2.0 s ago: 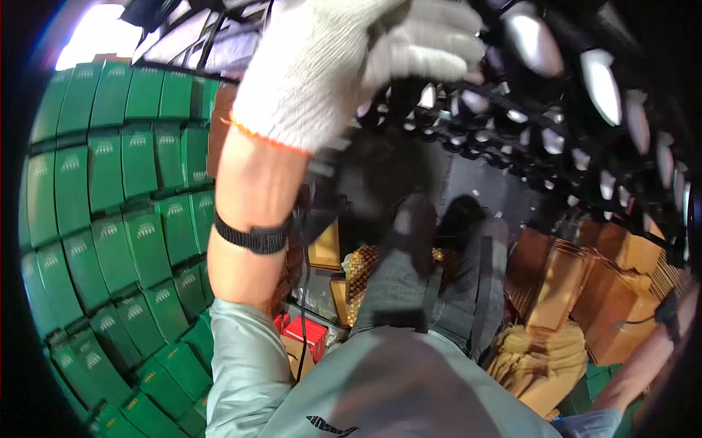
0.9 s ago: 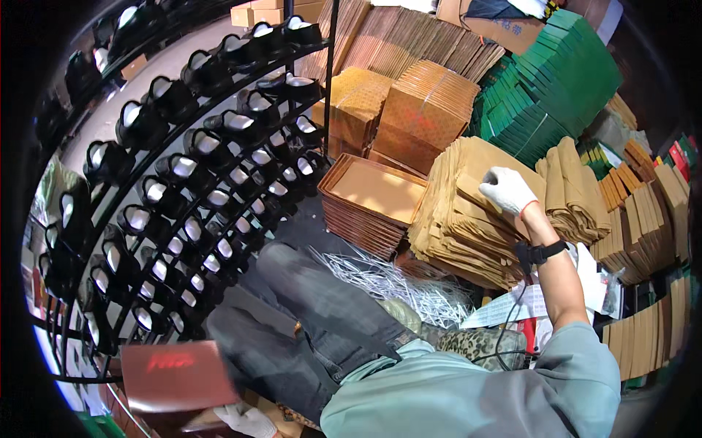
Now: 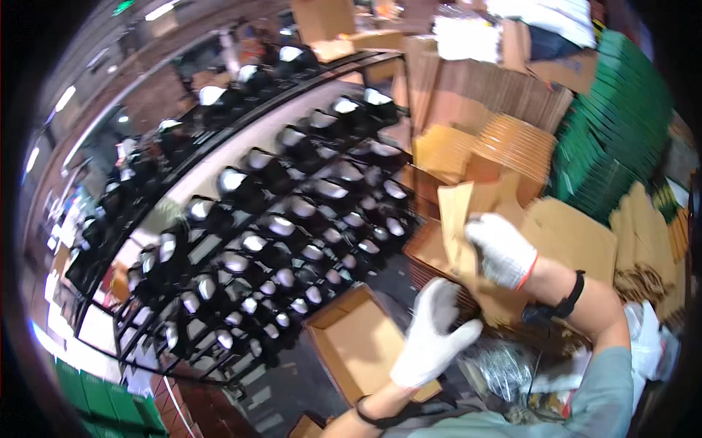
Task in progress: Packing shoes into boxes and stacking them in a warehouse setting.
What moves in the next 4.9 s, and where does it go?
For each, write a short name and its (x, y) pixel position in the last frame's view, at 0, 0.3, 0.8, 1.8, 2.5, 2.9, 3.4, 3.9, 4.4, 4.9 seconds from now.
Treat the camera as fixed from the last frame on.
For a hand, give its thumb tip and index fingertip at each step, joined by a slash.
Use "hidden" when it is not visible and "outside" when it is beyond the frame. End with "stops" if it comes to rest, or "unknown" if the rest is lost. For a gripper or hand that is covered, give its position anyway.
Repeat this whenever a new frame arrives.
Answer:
brown shoebox base: (362, 348) (362, 348) (362, 348) (362, 348) (362, 348) (342, 350) (367, 359) (365, 311) hidden hidden
brown shoebox base: (307, 427) (307, 427) (307, 427) (307, 427) (307, 427) (307, 427) (307, 427) (307, 427) (307, 427) outside
orange patterned box lid: (433, 246) (433, 246) (433, 246) hidden (459, 253) (424, 266) (385, 350) (374, 310) hidden hidden
tan wrapping sheet: (483, 235) (399, 315) (344, 338) (361, 345) (375, 376) (354, 365) hidden hidden hidden hidden
black leather shoe: (296, 62) (291, 62) (307, 65) (354, 284) (379, 326) (375, 333) hidden hidden hidden hidden
black leather shoe: (254, 84) (254, 84) (273, 76) hidden hidden hidden hidden hidden hidden hidden
left hand: (477, 327)/(442, 284) (341, 343)/(344, 335) (323, 370)/(325, 363) (406, 356)/(384, 341) (374, 333)/(351, 303) (359, 389)/(318, 363) (323, 331)/(325, 309) (321, 278)/(303, 258) (267, 80)/(257, 79) (361, 428)/(355, 433)
right hand: (459, 231)/(454, 242) (275, 63)/(288, 45) (276, 74)/(289, 62) (410, 308)/(384, 280) (475, 285)/(470, 271) (472, 276)/(465, 274) (386, 313)/(378, 271) (418, 328)/(417, 290) (247, 99)/(253, 106) (469, 214)/(466, 205)

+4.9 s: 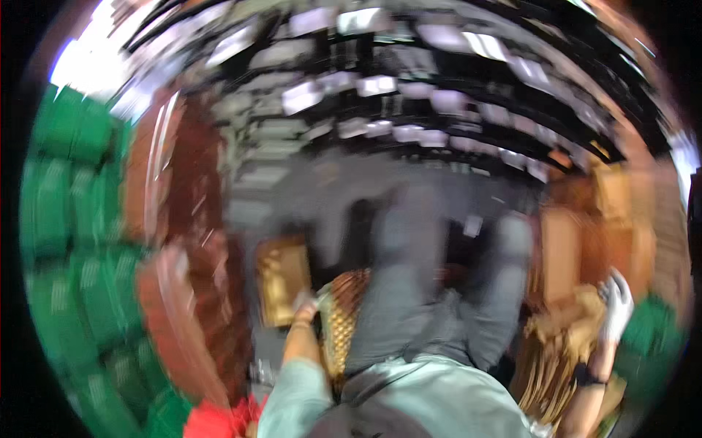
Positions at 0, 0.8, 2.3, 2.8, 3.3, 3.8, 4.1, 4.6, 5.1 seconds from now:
brown shoebox base: (283, 280) (446, 229) (470, 339) (470, 339) (470, 339) (470, 339) (470, 339) (470, 339) (496, 307)
orange patterned box lid: (559, 257) (559, 257) (559, 257) (559, 257) (559, 257) (559, 257) (559, 257) (548, 255) (502, 307)
tan wrapping sheet: hidden (608, 365) (464, 259) (469, 270) (457, 267) (498, 303) (488, 290) (487, 340) hidden
black leather shoe: hidden hidden hidden hidden (608, 259) (567, 264) (536, 296) (505, 289) hidden
left hand: (321, 293)/(309, 290) (368, 289)/(382, 271) (380, 248)/(387, 242) (379, 250)/(385, 243) (358, 242)/(373, 239) (503, 357)/(514, 331) (463, 361)/(483, 346) (492, 280)/(516, 248) (443, 370)/(435, 304)
right hand: (614, 280)/(614, 270) (592, 360)/(587, 364) unknown

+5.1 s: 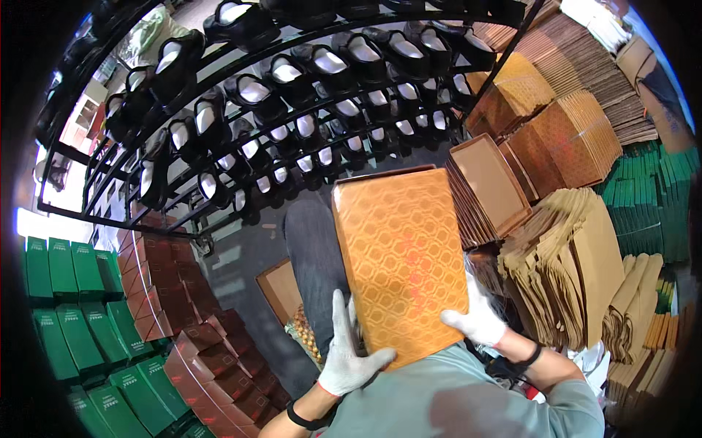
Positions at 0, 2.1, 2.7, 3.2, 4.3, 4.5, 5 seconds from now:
brown shoebox base: (280, 290) (278, 301) (297, 240) (385, 287) stops
tan wrapping sheet: (587, 257) (587, 257) (591, 235) (497, 197) (350, 232) (325, 238) (339, 264)
black leather shoe: outside outside outside outside outside outside (429, 212)
black leather shoe: (113, 18) (113, 18) (113, 18) (113, 18) outside outside (371, 290)
left hand: (384, 345)/(340, 290) (275, 326)/(268, 318) (298, 304)/(304, 295) (453, 279)/(431, 214) (293, 258)/(292, 252) (243, 255)/(265, 246) (342, 274)/(347, 256)
right hand: (442, 312)/(459, 262) (496, 235)/(495, 224) (586, 247)/(587, 250) (474, 172)/(467, 187) unknown

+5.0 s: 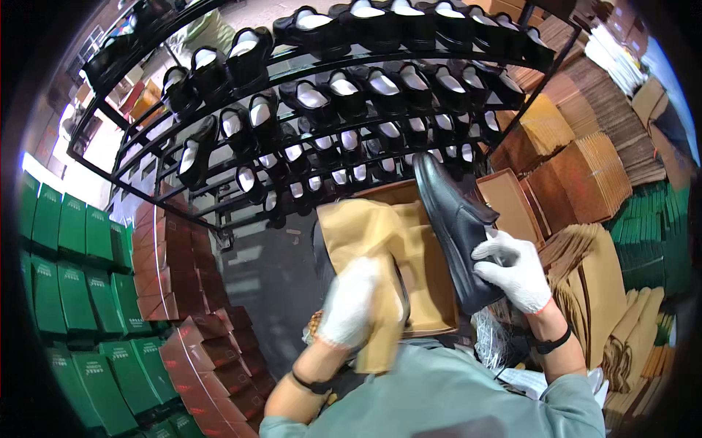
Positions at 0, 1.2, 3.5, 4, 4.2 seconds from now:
orange patterned box lid: (509, 208) (514, 178) hidden hidden hidden
tan wrapping sheet: (367, 268) (387, 267) hidden hidden hidden
black leather shoe: (461, 230) (429, 251) hidden hidden hidden
bundle of nested brown boxes: (214, 367) (214, 367) (214, 367) (223, 374) (224, 379)
left hand: (377, 274)/(381, 260) (384, 305)/(349, 271) (320, 221)/(308, 206) outside outside
right hand: (480, 274)/(478, 256) (547, 221)/(533, 215) (439, 81)/(426, 67) (197, 305)/(195, 295) (192, 307)/(196, 303)

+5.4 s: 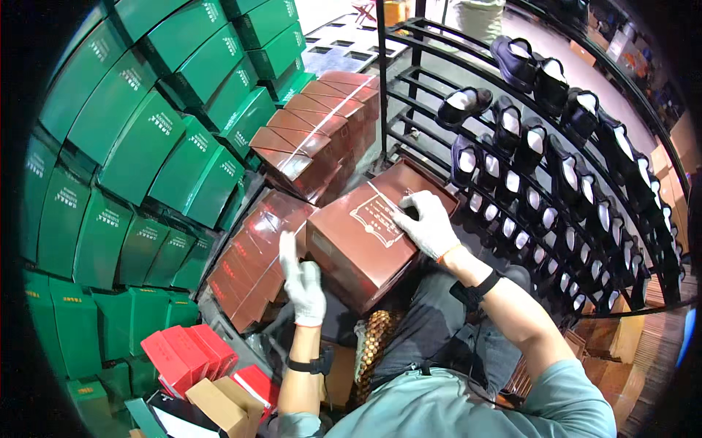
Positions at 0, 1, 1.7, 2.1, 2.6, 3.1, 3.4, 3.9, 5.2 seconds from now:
brown shoebox base: hidden hidden (393, 175) (511, 334) (524, 338) stops
tan wrapping sheet: hidden hidden outside outside (572, 418) (532, 322) (524, 309) (495, 333) (501, 329)
black leather shoe: hidden hidden hidden hidden hidden outside outside outside (579, 346)
thin white strap: (386, 199) (520, 264) hidden hidden hidden hidden hidden hidden hidden
left hand: (316, 263)/(295, 239) (346, 274)/(343, 251) (367, 165)/(360, 132) (472, 394)/(476, 390) (552, 422)/(579, 392) (510, 313)/(496, 294) (504, 311)/(495, 298) (492, 313)/(488, 299) (514, 398)/(529, 375)
right hand: (398, 217)/(406, 210) (529, 290)/(530, 290) outside/(467, 437) outside (604, 412)/(597, 414) (625, 69)/(628, 63) outside outside (585, 349)/(582, 335)

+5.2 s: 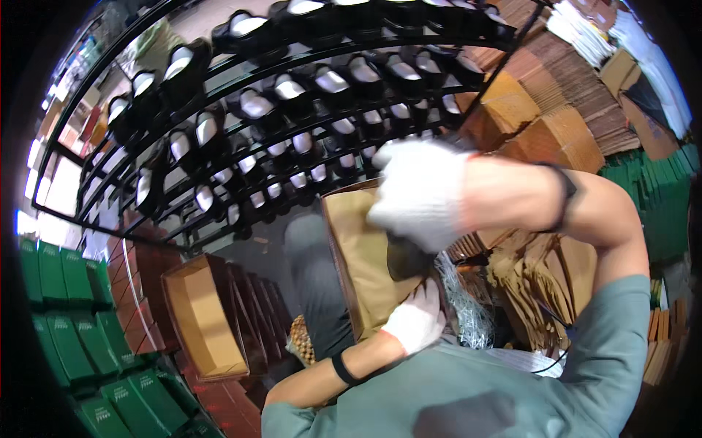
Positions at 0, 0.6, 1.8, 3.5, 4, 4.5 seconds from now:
brown shoebox base: (378, 263) (378, 263) (401, 254) hidden hidden hidden
brown shoebox base: (205, 318) (205, 318) (205, 318) (190, 295) (163, 267) (361, 221)
orange patterned box lid: hidden (479, 203) (402, 250) hidden hidden hidden
tan wrapping sheet: (373, 257) (376, 305) hidden hidden hidden hidden
tan wrapping sheet: hidden (576, 262) (576, 262) (575, 258) (559, 249) (460, 236)
black leather shoe: (415, 235) (409, 249) hidden hidden hidden hidden
left hand: (436, 307)/(428, 275) (387, 239)/(377, 204) (368, 205)/(361, 194) (183, 284)/(181, 284) (221, 292)/(219, 283) (408, 247)/(396, 213)
right hand: (430, 225)/(411, 218) (481, 235)/(480, 228) (438, 212)/(438, 188) (566, 264)/(566, 269) (580, 254)/(577, 248) (428, 169)/(412, 171)

